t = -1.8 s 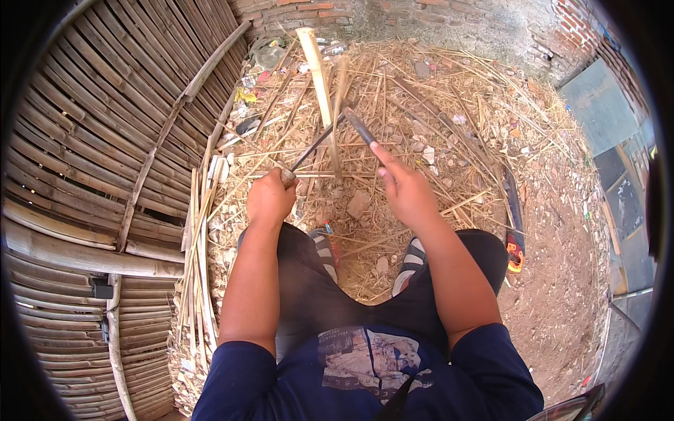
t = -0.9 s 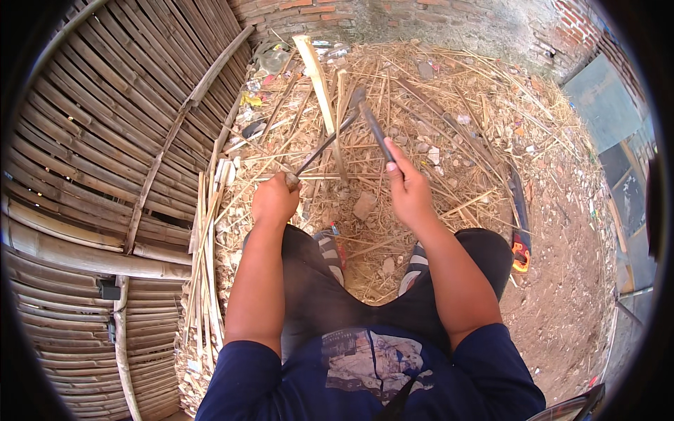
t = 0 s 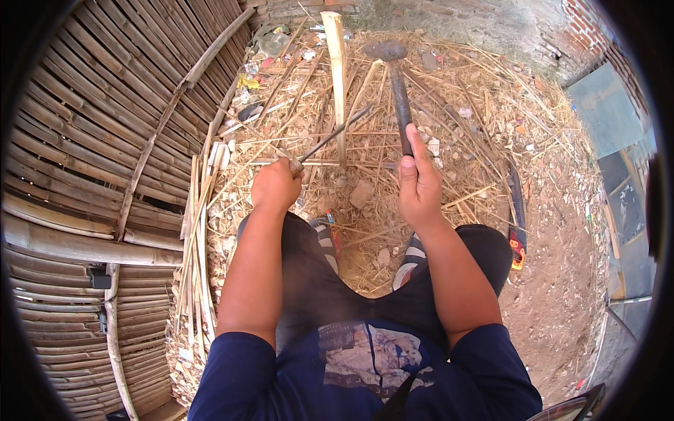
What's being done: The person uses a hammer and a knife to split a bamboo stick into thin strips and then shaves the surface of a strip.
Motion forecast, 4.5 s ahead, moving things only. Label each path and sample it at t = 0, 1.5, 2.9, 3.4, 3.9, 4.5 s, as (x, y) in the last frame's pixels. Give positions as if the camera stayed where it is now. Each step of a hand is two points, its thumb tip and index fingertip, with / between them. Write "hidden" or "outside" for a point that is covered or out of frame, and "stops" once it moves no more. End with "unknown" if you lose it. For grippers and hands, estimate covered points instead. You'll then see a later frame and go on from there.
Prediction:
dark-handled metal hammer: (401, 103) (379, 113) (373, 120) (369, 132) (406, 180) (425, 188)
right hand: (405, 160)/(409, 127) (390, 159)/(391, 132) (385, 155)/(387, 129) (381, 160)/(385, 140) (407, 184)/(403, 191) (387, 173)/(398, 165)

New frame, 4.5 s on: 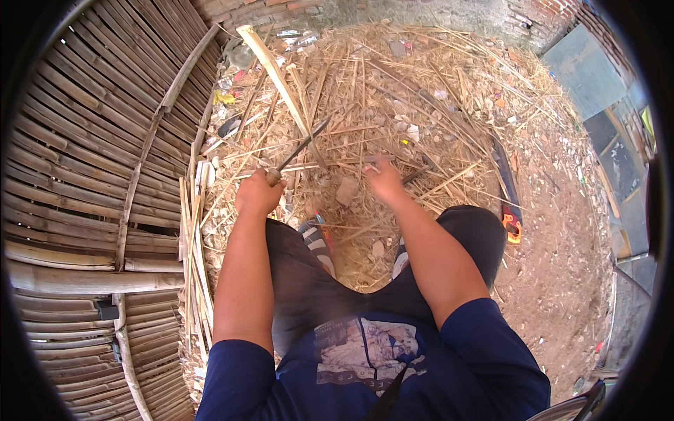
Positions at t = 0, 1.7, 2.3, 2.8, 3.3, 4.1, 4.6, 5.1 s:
long knife with wooden handle: (296, 152) (302, 163) (302, 158) (315, 173) (296, 160) (308, 171) (309, 175) (280, 162)
wide pale bamboo stick: (285, 93) (227, 127) (229, 130) (239, 133) (230, 131) (230, 141) (227, 146) (223, 146)
left hand: (286, 183)/(265, 180) (189, 92)/(194, 81) (203, 84)/(208, 79) (207, 84)/(210, 79) (201, 86)/(205, 83) (171, 100)/(179, 91) (159, 109)/(165, 103) (161, 108)/(167, 101)
right hand: (364, 168)/(375, 158) (328, 190)/(334, 189) (322, 188)/(328, 181) (328, 199)/(339, 186) (313, 190)/(324, 182) (326, 197)/(336, 184) (325, 203)/(337, 196) (305, 198)/(315, 185)

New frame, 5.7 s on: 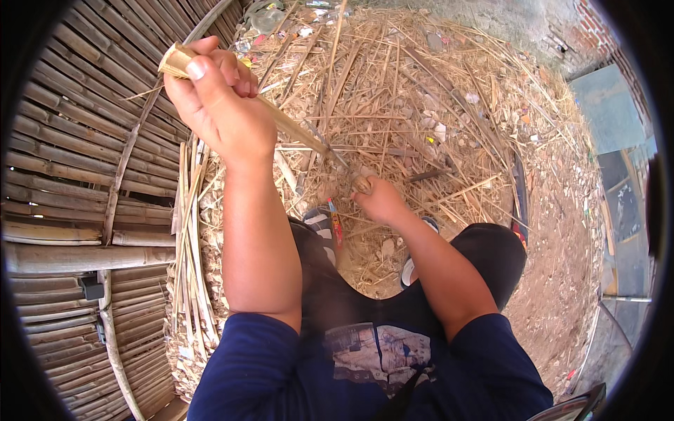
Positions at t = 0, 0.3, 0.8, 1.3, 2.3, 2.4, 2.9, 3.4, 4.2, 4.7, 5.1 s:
long knife with wooden handle: (339, 160) (307, 147) (341, 164) (345, 173) (357, 192) (355, 190) (330, 171) (324, 179) (308, 172) (338, 199) (331, 182)
wide pale bamboo stick: (280, 119) (256, 123) (258, 124) (256, 125) (247, 128) (249, 128) (236, 128) (239, 131) (231, 138) stops
left hand: (182, 62)/(208, 45) (123, 122)/(183, 55) (128, 120)/(183, 62) (135, 95)/(176, 71) (132, 91)/(165, 80) (135, 90)/(166, 78) (116, 91)/(149, 90) (106, 111)/(153, 89) (104, 131)/(145, 103) (124, 106)/(151, 96) (128, 106)/(147, 102)
right hand: (352, 195)/(363, 188) (335, 193)/(343, 181) (353, 198)/(364, 194) (352, 207)/(361, 196) (364, 218)/(373, 221) (356, 212)/(363, 220) (320, 211)/(324, 217) (333, 215)/(340, 204) (331, 218)/(336, 208) (343, 225)/(347, 232) (326, 221)/(328, 223)

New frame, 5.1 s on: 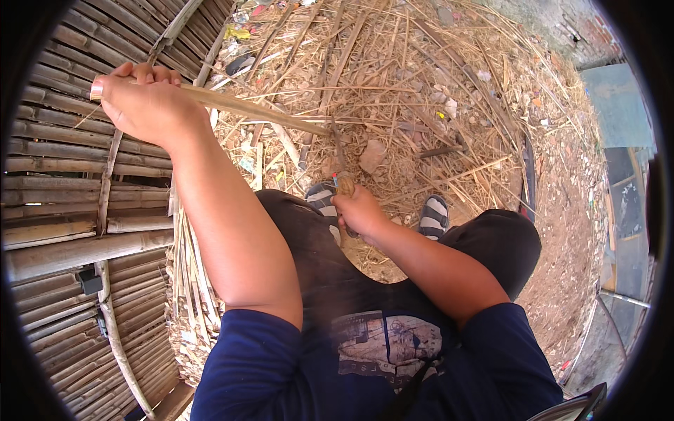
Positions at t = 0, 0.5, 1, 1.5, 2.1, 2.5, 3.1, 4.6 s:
long knife with wooden handle: (340, 156) (347, 166) (349, 171) (357, 171) (344, 171) (349, 170) (326, 147) (351, 168)
wide pale bamboo stick: (232, 104) (235, 99) (233, 101) (239, 94) (229, 100) (231, 102) (236, 100) (247, 89)
left hand: (108, 79)/(131, 72) (110, 72)/(135, 66) (102, 73)/(138, 63) (107, 75)/(138, 65) (103, 71)/(140, 62) (108, 73)/(136, 66) (105, 71)/(135, 66) (96, 63)/(150, 48)
right hand: (334, 197)/(336, 200) (349, 198)/(356, 191) (351, 201)/(355, 196) (355, 203)/(363, 199) (339, 198)/(340, 205) (351, 201)/(358, 193) (339, 202)/(346, 187) (353, 200)/(359, 188)

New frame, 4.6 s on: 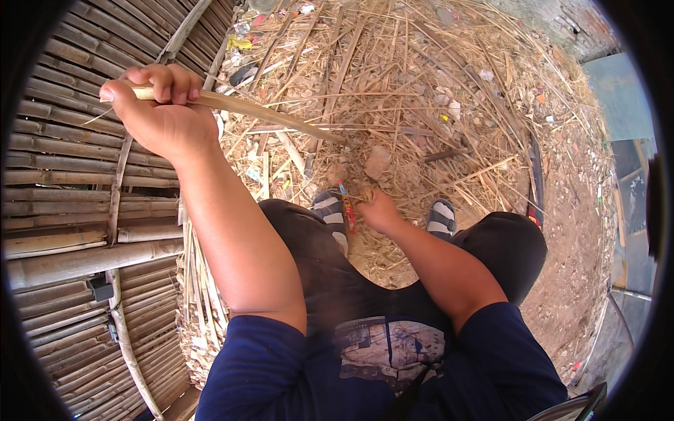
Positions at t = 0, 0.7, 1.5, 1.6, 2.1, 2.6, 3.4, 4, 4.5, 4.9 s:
long knife with wooden handle: (356, 175) (342, 156) (351, 167) (348, 157) (359, 171) (358, 171) (334, 158) (327, 152) (342, 161) (354, 170)
wide pale bamboo stick: (242, 106) (242, 103) (238, 107) (238, 107) (240, 105) (238, 116) stops
left hand: (97, 89)/(147, 72) (109, 76)/(149, 71) (113, 75)/(143, 81) (113, 76)/(141, 81) (116, 69)/(144, 79) (117, 78)/(135, 95) stops
right hand: (359, 206)/(365, 195) (353, 205)/(363, 195) (357, 202)/(365, 192) (356, 203)/(364, 191) (361, 206)/(369, 194) (360, 207)/(370, 195) (352, 210)/(359, 192) (344, 210)/(352, 192) (355, 211)/(364, 193) (359, 207)/(368, 193)

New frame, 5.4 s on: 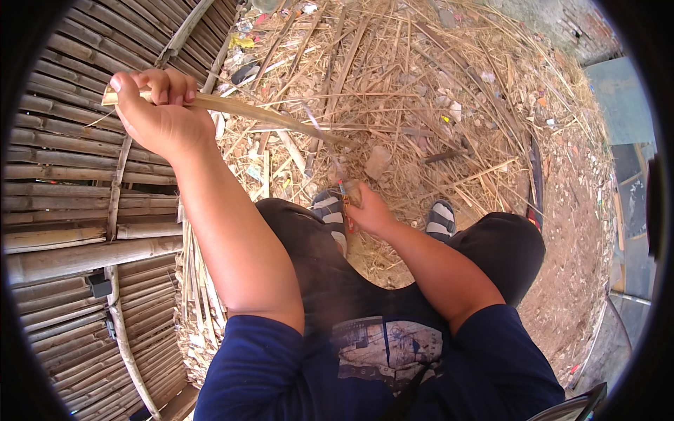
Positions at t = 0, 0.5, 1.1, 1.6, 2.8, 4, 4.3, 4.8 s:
long knife with wooden handle: (333, 158) (301, 142) (359, 127) (512, 127) (468, 156) (407, 144) (400, 143) (397, 145)
wide pale bamboo stick: (240, 107) (238, 103) (195, 122) (107, 380) (196, 316) stops
left hand: (117, 76)/(142, 81) (118, 75)/(149, 76) (156, 54)/(176, 64) (56, 316)/(60, 302) (223, 287)/(224, 279) outside outside outside
right hand: (349, 207)/(354, 191) (327, 211)/(327, 184) (380, 186)/(383, 174) (506, 171)/(506, 168) (482, 195)/(487, 181) (438, 184)/(442, 162) (432, 186)/(435, 161) (436, 191)/(434, 163)

